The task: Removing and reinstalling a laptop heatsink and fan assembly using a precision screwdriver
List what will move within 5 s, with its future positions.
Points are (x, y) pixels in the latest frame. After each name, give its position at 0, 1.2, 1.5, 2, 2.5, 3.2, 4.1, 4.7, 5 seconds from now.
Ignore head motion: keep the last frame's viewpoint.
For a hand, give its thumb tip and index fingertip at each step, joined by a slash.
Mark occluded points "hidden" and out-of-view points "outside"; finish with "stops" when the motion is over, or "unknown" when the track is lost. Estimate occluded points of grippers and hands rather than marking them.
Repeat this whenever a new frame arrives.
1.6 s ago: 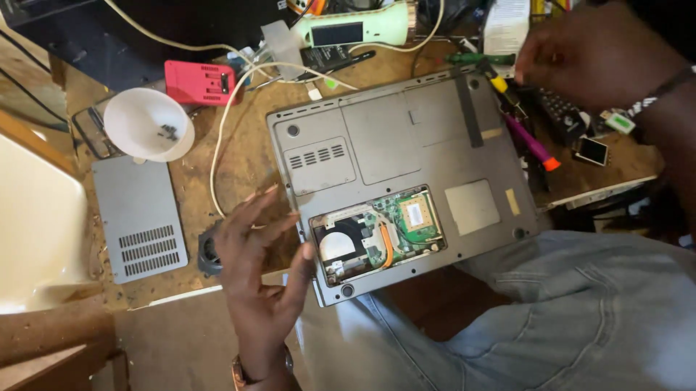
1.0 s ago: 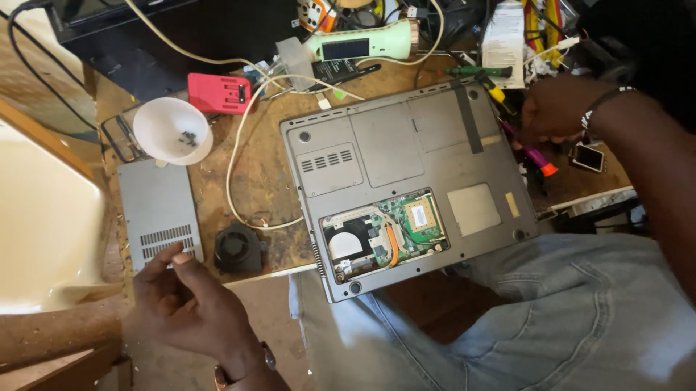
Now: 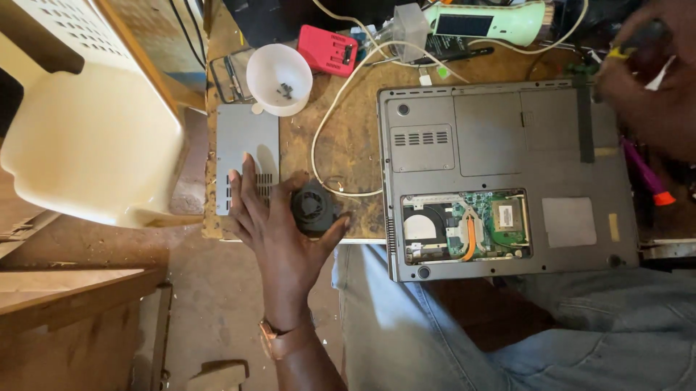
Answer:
yellow and black screwdriver: (620, 52) (380, 184) (368, 189) (372, 188) (351, 186) (377, 171) (365, 185) (346, 187) (355, 178)
black laptop cooling fan: (313, 207) (259, 188) stops
left hand: (350, 216)/(306, 180) (317, 200)/(308, 192) (313, 199)/(304, 201) (302, 193)/(303, 192) (292, 191)/(293, 195) (307, 199)/(303, 187) (272, 199)/(278, 181) (280, 196)/(282, 179) (315, 197)/(304, 174)
right hand: (608, 56)/(619, 47) (398, 202)/(367, 171) (383, 204)/(357, 177) (384, 200)/(356, 176) (366, 196)/(340, 175) (392, 181)/(364, 166) (380, 195)/(354, 172) (361, 196)/(335, 174) (370, 189)/(344, 168)

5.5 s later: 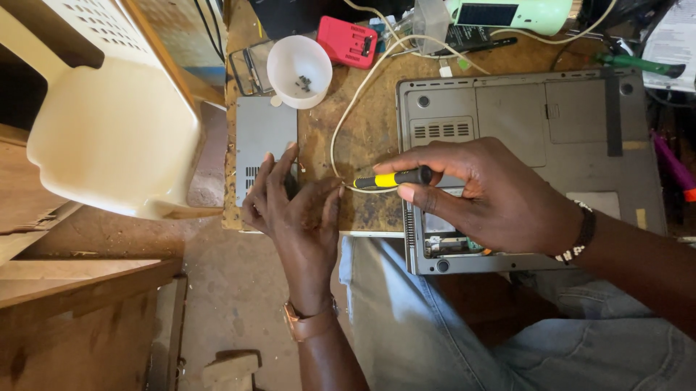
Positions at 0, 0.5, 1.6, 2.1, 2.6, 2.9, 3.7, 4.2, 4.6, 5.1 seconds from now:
yellow and black screwdriver: (386, 180) (385, 183) (408, 179) (403, 178) (408, 173) (413, 170) (406, 182) (400, 192) (403, 183) (506, 156)
left hand: (338, 188)/(342, 185) (339, 190)/(340, 188) (315, 192)/(308, 189) (335, 191)/(326, 186) (322, 182)/(320, 183) (330, 188)/(328, 187) (325, 187)/(328, 173) (325, 186)/(327, 174) (305, 188)/(332, 165) (357, 190)/(359, 166)
right hand: (402, 191)/(374, 170) (402, 192)/(371, 171) (424, 191)/(393, 167) (421, 190)/(391, 167) (426, 185)/(397, 161) (433, 181)/(403, 159) (429, 194)/(395, 170) (421, 208)/(387, 179) (430, 194)/(395, 172) (527, 155)/(497, 150)

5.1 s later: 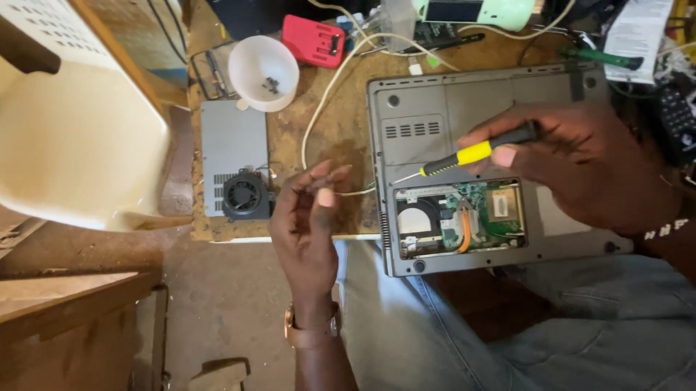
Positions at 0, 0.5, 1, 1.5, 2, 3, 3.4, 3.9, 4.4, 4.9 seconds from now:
yellow and black screwdriver: (473, 153) (530, 187) (528, 212) (520, 228) (515, 227) (512, 229) (510, 230) (506, 248) (504, 250) (499, 252)
left hand: (324, 193)/(327, 168) (421, 218)/(432, 214) (448, 222)/(458, 220) (453, 228)/(456, 217) stops
right hand: (493, 152)/(465, 147) (549, 183)/(516, 182) (546, 209)/(514, 201) (535, 233)/(506, 220) (528, 235)/(502, 222) (524, 238)/(499, 224) (521, 241)/(497, 225) (515, 263)/(485, 247) (511, 264)/(482, 250) (509, 266)/(482, 249)

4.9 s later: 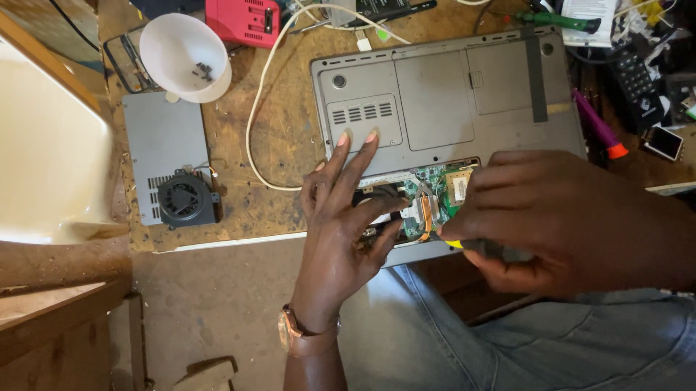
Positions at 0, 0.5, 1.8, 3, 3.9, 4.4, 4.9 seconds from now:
right hand: (466, 257)/(438, 240) (469, 266)/(439, 241) (467, 265)/(444, 250) (476, 249)/(460, 240) stops

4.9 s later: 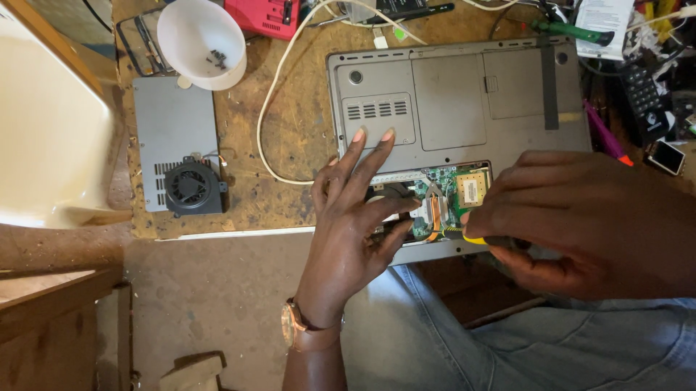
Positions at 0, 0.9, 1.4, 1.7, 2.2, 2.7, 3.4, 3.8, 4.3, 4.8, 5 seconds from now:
left hand: (416, 220)/(421, 209) (430, 228)/(424, 233) (431, 231)/(422, 229) (401, 224)/(418, 221) (413, 223)/(420, 218) (414, 224)/(419, 218) (414, 224)/(419, 226) (420, 228)/(418, 237) (416, 239)/(431, 240) stops
right hand: (489, 250)/(474, 240) (501, 251)/(476, 229) (496, 249)/(474, 226) (502, 246)/(479, 226) (490, 251)/(475, 242) (484, 252)/(473, 241) (486, 252)/(468, 240) (492, 249)/(473, 238) (489, 256)/(470, 240) (490, 248)/(468, 234) (490, 250)/(468, 234)

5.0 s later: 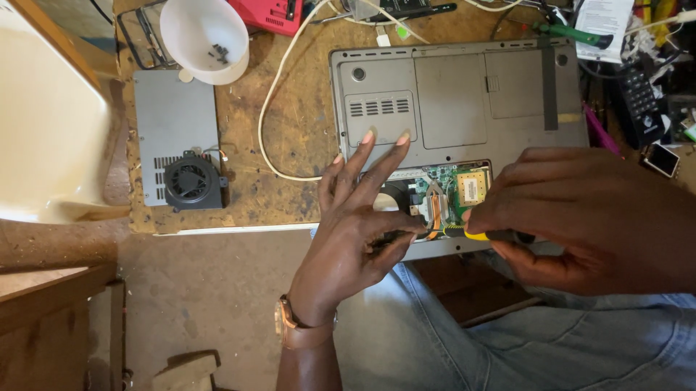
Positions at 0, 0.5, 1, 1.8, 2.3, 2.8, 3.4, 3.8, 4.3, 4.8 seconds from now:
yellow and black screwdriver: (474, 235) (473, 235) (473, 236) (471, 236) (471, 234) (479, 233) (485, 231) (493, 229) (488, 228) (486, 228)
left hand: (419, 234)/(430, 240) (419, 236)/(430, 239) (420, 235)/(430, 240) (420, 235)/(429, 240) (419, 235)/(427, 241) (430, 236)/(428, 234) (423, 224)/(425, 232) (418, 222)/(428, 227) stops
right hand: (491, 248)/(469, 232) (489, 250)/(467, 232) (489, 248)/(469, 234) (487, 248)/(467, 234) (488, 250)/(466, 232) (501, 249)/(473, 228) (508, 245)/(481, 222) (517, 244)/(485, 216) (510, 241)/(482, 219) (509, 242)/(479, 218)

